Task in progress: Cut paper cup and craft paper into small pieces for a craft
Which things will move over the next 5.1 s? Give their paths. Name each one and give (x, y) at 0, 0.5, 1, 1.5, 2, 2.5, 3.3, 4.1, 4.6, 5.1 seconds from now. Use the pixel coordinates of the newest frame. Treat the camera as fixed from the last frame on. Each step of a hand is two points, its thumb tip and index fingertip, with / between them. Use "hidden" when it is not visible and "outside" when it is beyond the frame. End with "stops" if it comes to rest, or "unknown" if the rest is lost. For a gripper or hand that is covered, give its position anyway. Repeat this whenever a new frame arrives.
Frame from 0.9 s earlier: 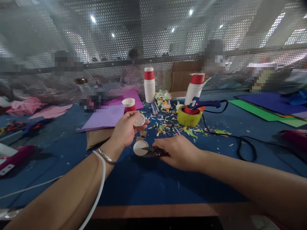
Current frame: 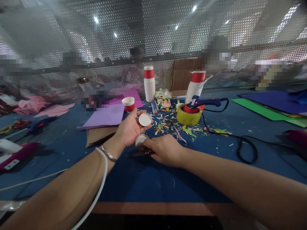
white paper cup bottom: (145, 119) (146, 122) (151, 124) (157, 126) (158, 125) (156, 126) (159, 129) (158, 129) (153, 125) (147, 119)
white paper cup bottom: (141, 141) (143, 140) (149, 143) (156, 127) (158, 127) (156, 127) (159, 129) (158, 129) hidden hidden
small metal scissors with dark handles: (145, 151) (150, 139) (153, 134) (166, 120) (166, 118) (168, 120) (173, 119) (171, 119) (164, 119) (159, 127)
right hand: (151, 152)/(146, 148) (153, 143)/(147, 136) (154, 137)/(153, 135) (163, 124)/(165, 123) (164, 123)/(166, 123) (163, 123)/(163, 122) (164, 121)/(163, 123) (162, 124)/(163, 124) (165, 120)/(163, 123) (158, 129)/(160, 134)

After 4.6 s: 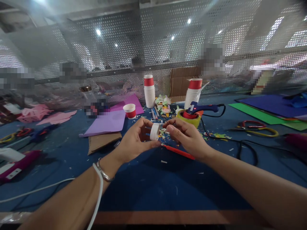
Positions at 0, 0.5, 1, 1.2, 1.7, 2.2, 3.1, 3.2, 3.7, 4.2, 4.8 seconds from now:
white paper cup bottom: (155, 132) (149, 125) (151, 126) (151, 127) (151, 129) (149, 128) (152, 130) (152, 130) (152, 130) (150, 140) (154, 150)
small metal scissors with dark handles: (166, 125) (160, 133) (161, 134) (161, 135) (161, 135) (160, 135) (162, 133) (162, 134) (162, 133) (168, 135) (168, 139)
left hand: (162, 145)/(154, 130) (154, 134)/(149, 123) (153, 135)/(151, 125) (151, 135)/(152, 125) (157, 138)/(153, 127) (154, 135)/(151, 126) (156, 137)/(154, 129) (155, 138)/(154, 129) (155, 136)/(154, 128) (157, 138)/(154, 141) (164, 150)/(156, 152)
right hand: (166, 126)/(164, 130) (160, 135)/(162, 140) (161, 134)/(166, 144) (161, 134)/(168, 145) (161, 136)/(172, 145) (161, 135)/(173, 145) (162, 132)/(170, 144) (162, 132)/(171, 144) (162, 132)/(172, 144) (159, 140)/(169, 141) (159, 143)/(165, 147)

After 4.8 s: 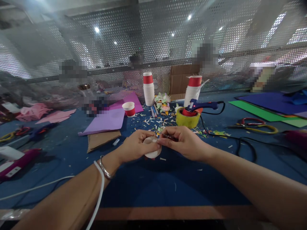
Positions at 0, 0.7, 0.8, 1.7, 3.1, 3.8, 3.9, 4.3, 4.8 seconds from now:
white paper cup bottom: (153, 148) (154, 146) (153, 145) (152, 133) (153, 134) (152, 133) (152, 133) (146, 127) (144, 127)
small metal scissors with dark handles: (166, 136) (166, 131) (166, 131) (161, 130) (162, 132) (165, 126) (164, 127) stops
left hand: (163, 147)/(154, 150) (165, 143)/(160, 146) (165, 143)/(159, 146) (161, 137)/(153, 142) (162, 137)/(153, 143) (161, 132)/(156, 132) (161, 132)/(156, 131) (153, 128)/(149, 125) (150, 130)/(149, 126)
right hand: (157, 141)/(163, 144) (159, 139)/(164, 142) (158, 138)/(164, 142) (160, 135)/(167, 141) (162, 135)/(172, 144) (165, 122)/(169, 135) (163, 125)/(167, 137) (162, 127)/(169, 137) (160, 131)/(169, 141)

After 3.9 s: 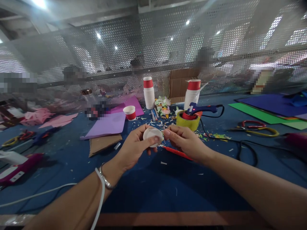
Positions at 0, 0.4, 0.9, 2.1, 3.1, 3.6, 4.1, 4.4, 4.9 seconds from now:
white paper cup bottom: (153, 137) (147, 132) (145, 131) (152, 139) (154, 141) (153, 137) stops
small metal scissors with dark handles: (165, 131) (164, 132) (163, 132) (163, 133) (165, 133) (171, 128) (172, 132) (172, 132) (169, 134)
left hand: (162, 137)/(157, 135) (154, 133)/(150, 130) (151, 134)/(150, 131) (159, 136)/(153, 137) (162, 138)/(153, 141) (161, 141)/(158, 137) (161, 144)/(159, 142) (161, 144)/(157, 144) (160, 141)/(155, 143)
right hand: (164, 130)/(168, 141) (162, 132)/(170, 141) (161, 135)/(170, 145) (163, 137)/(170, 146) (163, 136)/(170, 146) (164, 131)/(167, 130) (164, 134)/(163, 115) (164, 135)/(164, 114) (166, 137)/(162, 115)

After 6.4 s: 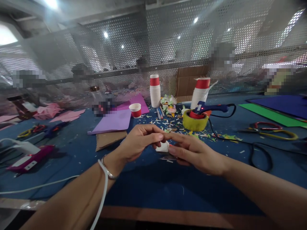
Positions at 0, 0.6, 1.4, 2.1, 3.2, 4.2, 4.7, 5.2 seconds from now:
white paper cup bottom: (163, 147) (163, 147) (163, 147) (162, 146) (170, 134) (157, 128) stops
small metal scissors with dark handles: (170, 158) (172, 161) (173, 158) (173, 129) (179, 126) (172, 131) stops
left hand: (166, 137)/(166, 137) (168, 139)/(164, 138) (168, 141)/(166, 136) (157, 145)/(155, 145) (177, 153)/(171, 124) (162, 136)/(159, 121) stops
right hand: (167, 148)/(155, 141) (169, 151)/(155, 142) (169, 148)/(155, 138) (170, 132)/(169, 133) (171, 128)/(173, 130) (169, 133)/(174, 139) (169, 134)/(171, 141) (168, 136)/(175, 144)

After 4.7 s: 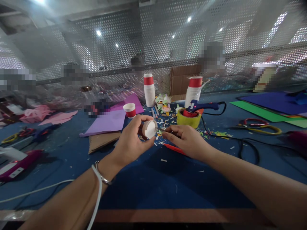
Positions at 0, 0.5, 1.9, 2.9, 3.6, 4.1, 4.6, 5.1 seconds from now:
white paper cup bottom: (149, 130) (147, 130) (150, 133) (149, 131) (150, 132) (150, 131) (153, 133) (161, 138)
small metal scissors with dark handles: (165, 131) (165, 133) (166, 132) (165, 129) (167, 130) (167, 130) (169, 129) (172, 131)
left hand: (155, 137)/(152, 121) (155, 139)/(152, 122) (154, 144)/(156, 126) (157, 143)/(152, 124) (161, 142)/(155, 124) (155, 130)/(153, 120) (156, 138)/(155, 125) (165, 146)/(164, 130)
right hand: (162, 134)/(165, 140) (161, 136)/(168, 144) (164, 135)/(171, 144) (162, 132)/(168, 138) (162, 133)/(171, 138) (162, 132)/(171, 138) (162, 134)/(170, 136) (167, 136)/(166, 133)

